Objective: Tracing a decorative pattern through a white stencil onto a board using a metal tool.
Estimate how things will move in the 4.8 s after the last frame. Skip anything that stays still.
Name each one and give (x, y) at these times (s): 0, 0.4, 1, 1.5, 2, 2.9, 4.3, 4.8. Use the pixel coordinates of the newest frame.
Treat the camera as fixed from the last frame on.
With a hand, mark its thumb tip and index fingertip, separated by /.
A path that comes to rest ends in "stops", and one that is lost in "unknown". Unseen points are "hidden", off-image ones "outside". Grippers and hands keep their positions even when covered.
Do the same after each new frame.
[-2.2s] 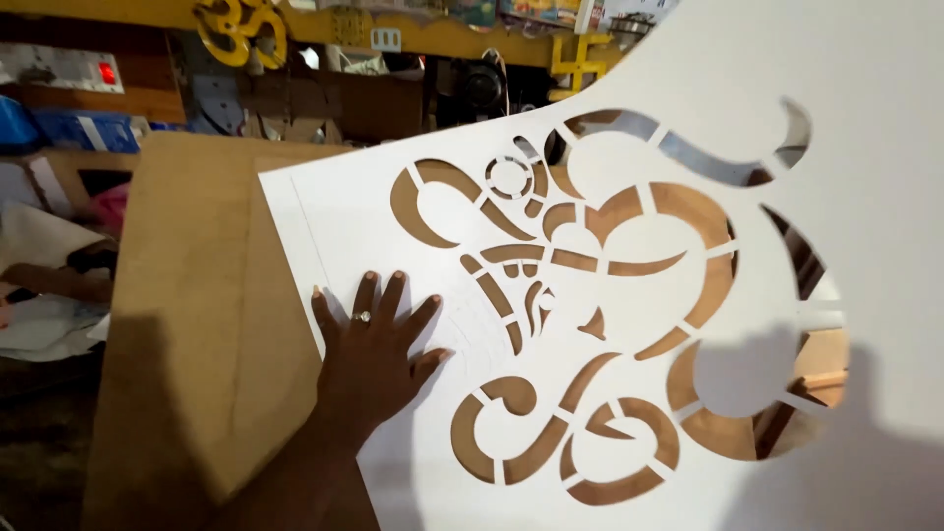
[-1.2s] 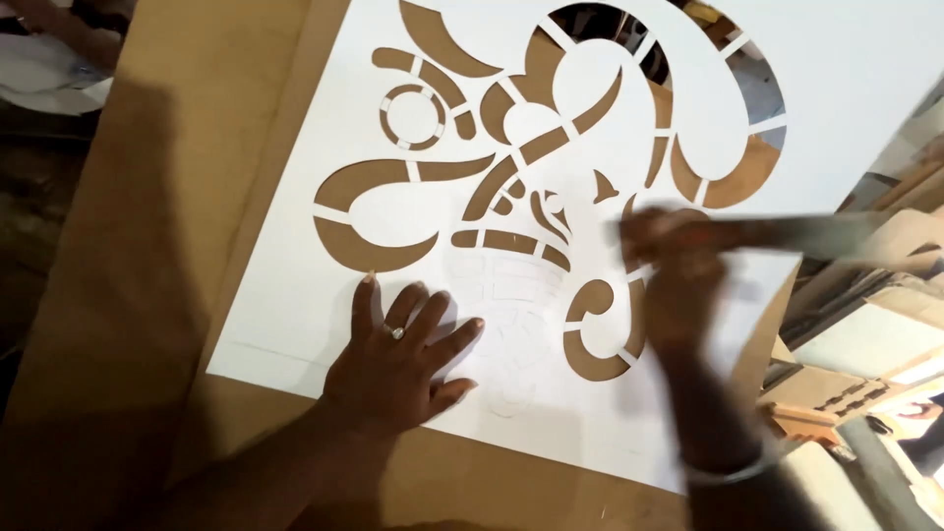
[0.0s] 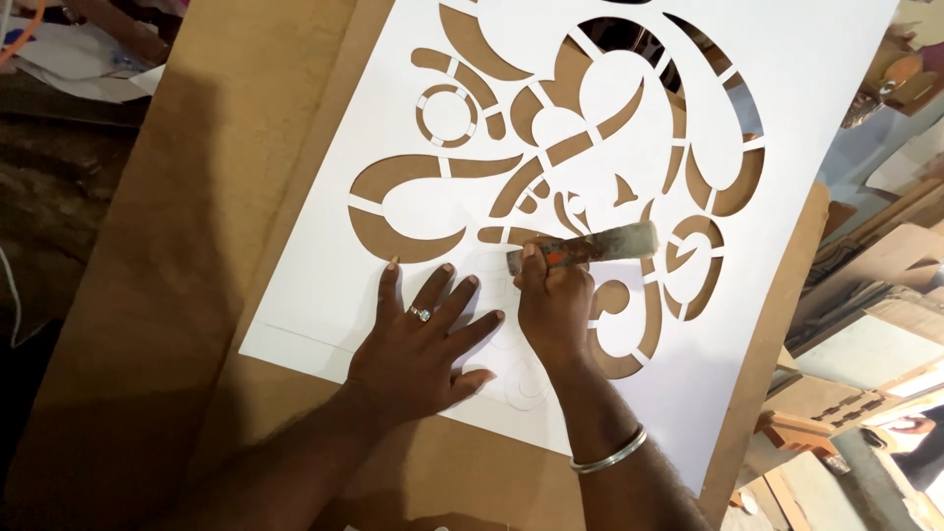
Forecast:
flat metal blade tool: (583, 249) (580, 246) (579, 237) (576, 241) (580, 248) (572, 236) (583, 281) (580, 283)
right hand: (532, 248)/(518, 274) (529, 245)/(519, 275) (532, 253)/(524, 275) (527, 257)/(522, 274) (528, 249)/(518, 278) (524, 249)/(516, 263) (529, 279)/(521, 288) (528, 279)/(520, 288)

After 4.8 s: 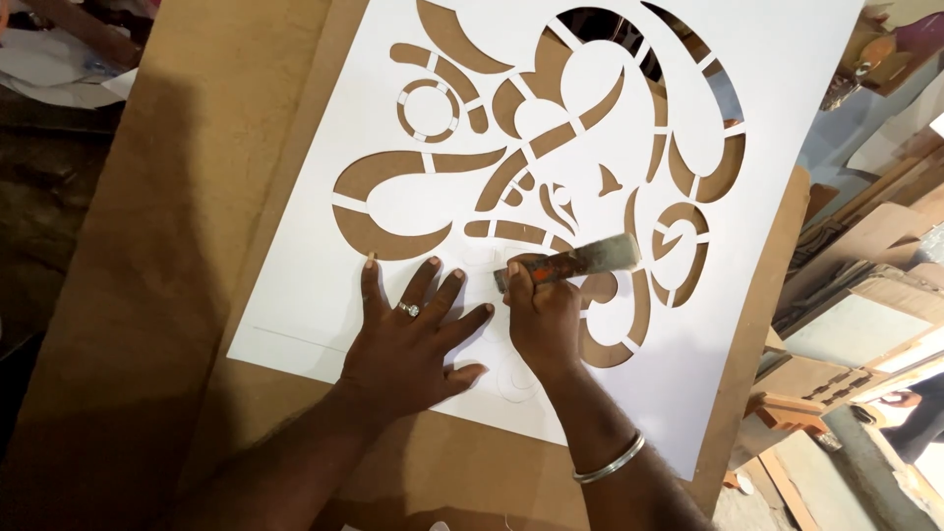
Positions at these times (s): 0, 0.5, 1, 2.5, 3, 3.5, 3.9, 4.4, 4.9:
flat metal blade tool: (568, 265) (559, 255) (554, 261) (552, 254) (548, 259) (645, 305) (625, 295) (650, 293) (648, 299)
left hand: (482, 370)/(484, 307) (481, 371)/(483, 309) (480, 371)/(481, 309) (483, 368)/(473, 301) (484, 366)/(475, 296) (480, 362)/(478, 288) (493, 352)/(487, 285) stops
right hand: (515, 264)/(508, 274) (510, 268)/(505, 278) (508, 275)/(504, 283) (506, 273)/(504, 284) (503, 278)/(501, 282) (591, 292)/(582, 296) (571, 287)/(562, 287) (594, 277)/(583, 276) (596, 279)/(586, 278)

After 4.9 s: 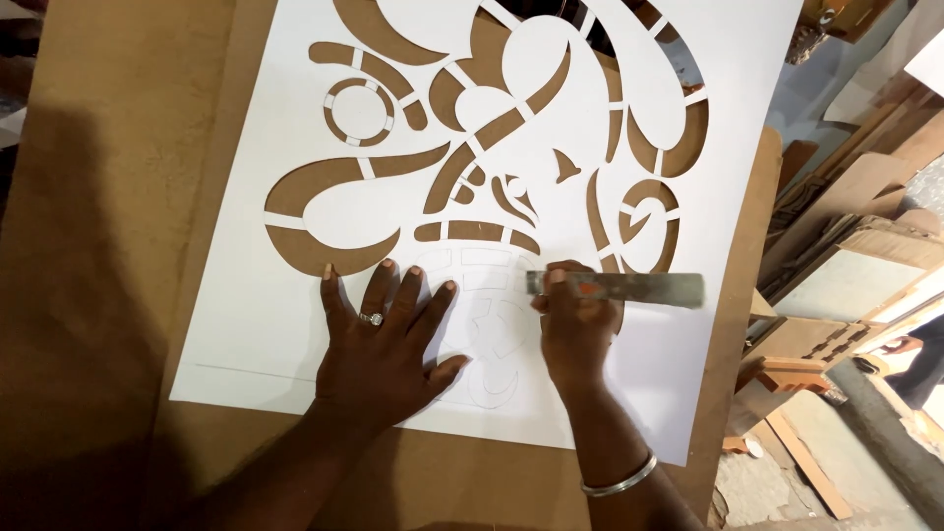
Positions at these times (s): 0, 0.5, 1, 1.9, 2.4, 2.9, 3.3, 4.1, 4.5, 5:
flat metal blade tool: (615, 286) (591, 272) (588, 271) (580, 263) (590, 267) (582, 265) (580, 259) (592, 263) (588, 247) (587, 232)
right hand: (561, 272)/(552, 272) (534, 268)/(523, 275) (532, 267)/(521, 277) (529, 277)/(519, 283) (534, 269)/(523, 273) (525, 266)/(515, 275) (525, 267)/(516, 279) (530, 269)/(521, 272) (532, 245)/(522, 254) (535, 242)/(525, 255)

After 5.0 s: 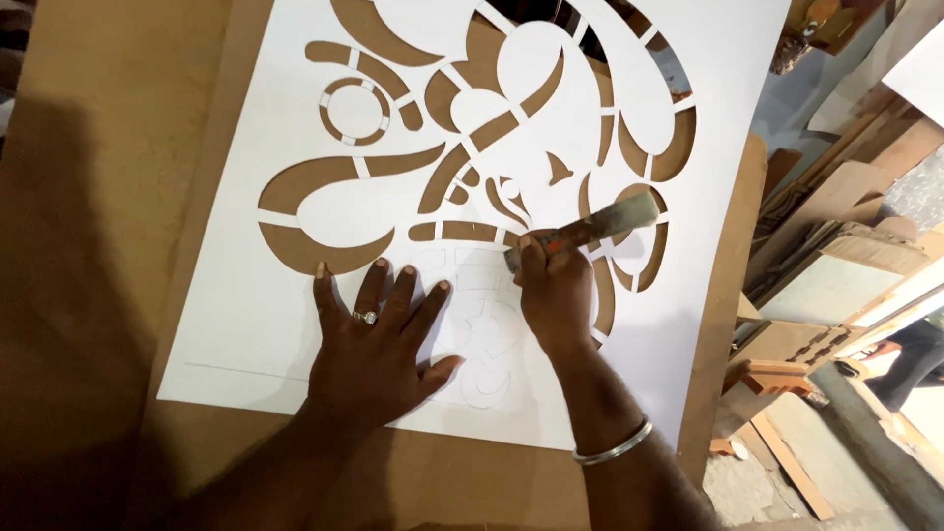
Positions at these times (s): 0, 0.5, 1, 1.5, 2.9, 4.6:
white stencil sheet with cut-out pattern: (528, 142) (528, 142) (528, 142) (528, 142) (519, 137) (563, 278)
flat metal blade tool: (581, 232) (575, 236) (584, 247) (578, 243) (769, 217) (695, 360)
left hand: (457, 358)/(439, 286) (458, 358)/(439, 286) (456, 358)/(439, 288) (458, 357)/(440, 285) (451, 356)/(434, 283) (377, 249)/(359, 158)
right hand: (531, 242)/(521, 256) (527, 257)/(515, 260) (528, 251)/(519, 261) (523, 244)/(513, 257) (728, 195)/(712, 192) (631, 392)/(620, 383)

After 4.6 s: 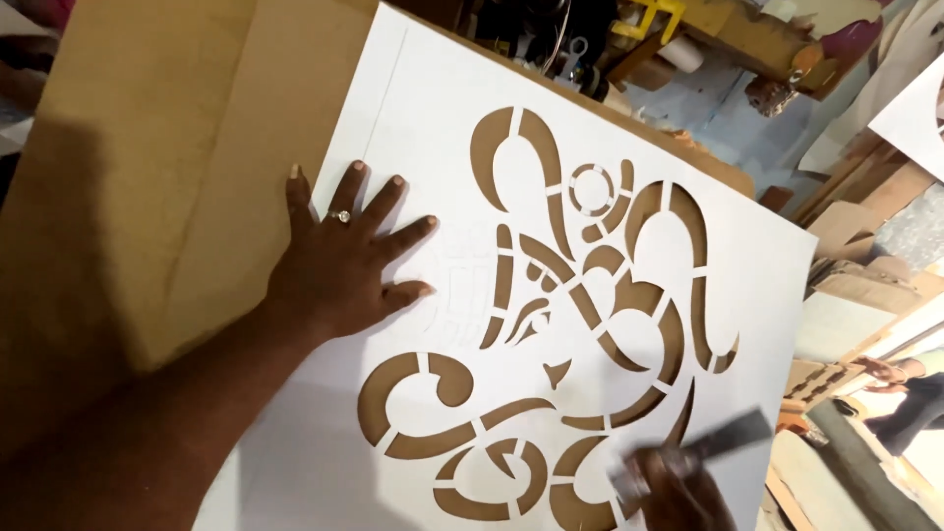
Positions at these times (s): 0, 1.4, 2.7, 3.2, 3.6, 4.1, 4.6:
white stencil sheet with cut-out pattern: (578, 347) (545, 345) stops
flat metal blade tool: (693, 451) (569, 182) (562, 174) (557, 175) (552, 177) stops
right hand: (630, 475)/(620, 464) (504, 188)/(495, 216) (506, 196)/(491, 210) (503, 200)/(489, 213) (500, 202)/(487, 218) (496, 204)/(490, 232) (495, 210)/(486, 222)

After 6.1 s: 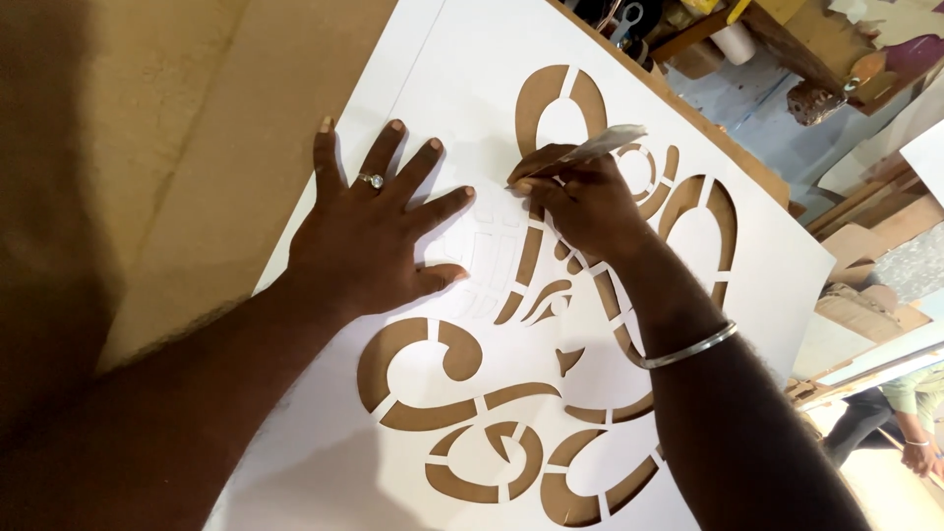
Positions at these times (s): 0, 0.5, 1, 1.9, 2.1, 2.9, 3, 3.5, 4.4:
flat metal blade tool: (577, 155) (557, 165) (545, 150) (561, 130) (562, 133) (576, 137) (577, 138) (586, 144) (591, 159)
right hand: (529, 181)/(518, 181) (527, 185)/(516, 177) (524, 172)/(513, 170) (518, 174)/(522, 184) (516, 174)/(524, 182) (520, 176)/(531, 209) (520, 178)/(531, 212) (529, 182)/(543, 217) (528, 189)/(530, 199)

